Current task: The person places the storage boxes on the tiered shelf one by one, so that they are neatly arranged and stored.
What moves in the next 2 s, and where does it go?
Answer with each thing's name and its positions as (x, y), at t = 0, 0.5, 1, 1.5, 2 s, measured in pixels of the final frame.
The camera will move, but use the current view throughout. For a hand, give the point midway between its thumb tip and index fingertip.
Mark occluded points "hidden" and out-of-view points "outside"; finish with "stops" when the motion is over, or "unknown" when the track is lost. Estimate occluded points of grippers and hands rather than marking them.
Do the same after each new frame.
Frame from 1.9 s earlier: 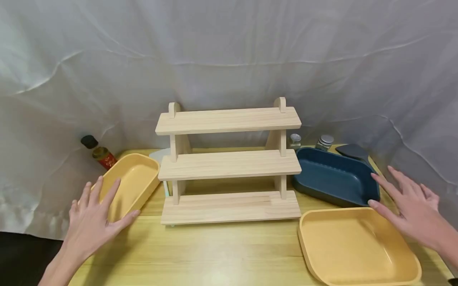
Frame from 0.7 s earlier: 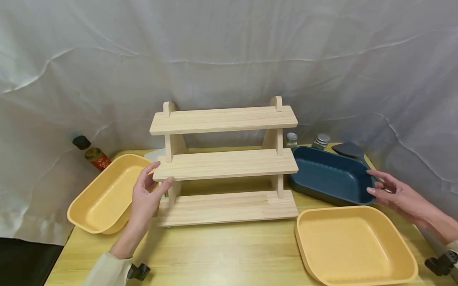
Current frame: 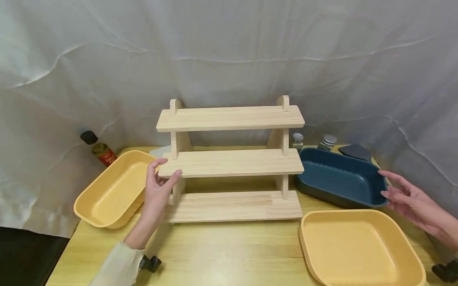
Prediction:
dark teal storage box: (341, 179) (350, 177) (364, 171) (373, 153) (351, 129)
right hand: (384, 182) (394, 177) (412, 170) (432, 153) (415, 132)

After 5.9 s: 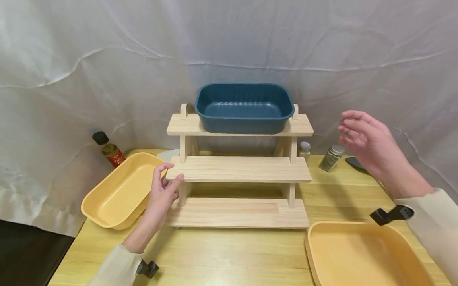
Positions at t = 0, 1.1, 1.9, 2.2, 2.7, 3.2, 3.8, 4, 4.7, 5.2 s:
yellow storage box: (367, 259) (367, 259) (367, 259) (367, 259) (368, 261) (371, 260) (365, 240) (347, 225) (281, 195) (260, 178)
right hand: (344, 119) (422, 196) (415, 238) (409, 244) (406, 242) (412, 242) (409, 221) (396, 209) (329, 180) (309, 168)

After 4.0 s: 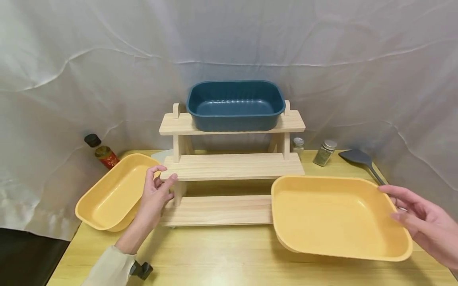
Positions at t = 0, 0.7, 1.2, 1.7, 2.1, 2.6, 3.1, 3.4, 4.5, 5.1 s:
yellow storage box: (340, 218) (274, 191) (254, 176) (239, 166) (234, 162) (231, 160) (231, 160) (232, 160) (231, 155) (231, 155)
right hand: (386, 201) (320, 175) (301, 163) (285, 156) (278, 151) (276, 151) (273, 163) (273, 163) (275, 150) (277, 147)

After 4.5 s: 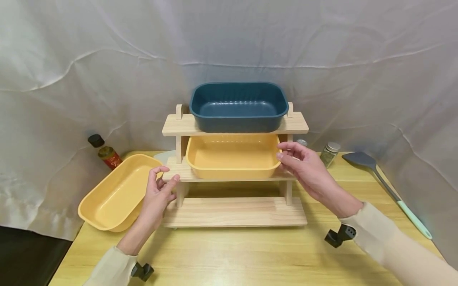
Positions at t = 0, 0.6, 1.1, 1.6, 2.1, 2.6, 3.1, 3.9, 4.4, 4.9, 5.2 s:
left hand: (175, 173) (175, 172) (174, 172) (174, 172) (174, 172) (174, 173) (170, 170) (129, 174) (90, 188) (81, 201) (90, 206)
right hand: (278, 152) (280, 149) (294, 149) (305, 160) (301, 165) stops

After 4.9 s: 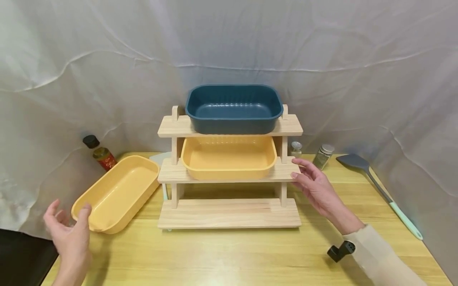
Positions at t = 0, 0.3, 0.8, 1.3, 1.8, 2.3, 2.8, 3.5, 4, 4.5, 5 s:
yellow storage box: (117, 195) (117, 195) (116, 194) (117, 195) (113, 197) (105, 198) (96, 197) (111, 201) (139, 206) (186, 217) (213, 224)
left hand: (74, 202) (84, 207) (92, 212) (90, 215) (81, 215) (66, 219) (49, 217) (67, 207) (94, 200) (141, 203) (170, 207)

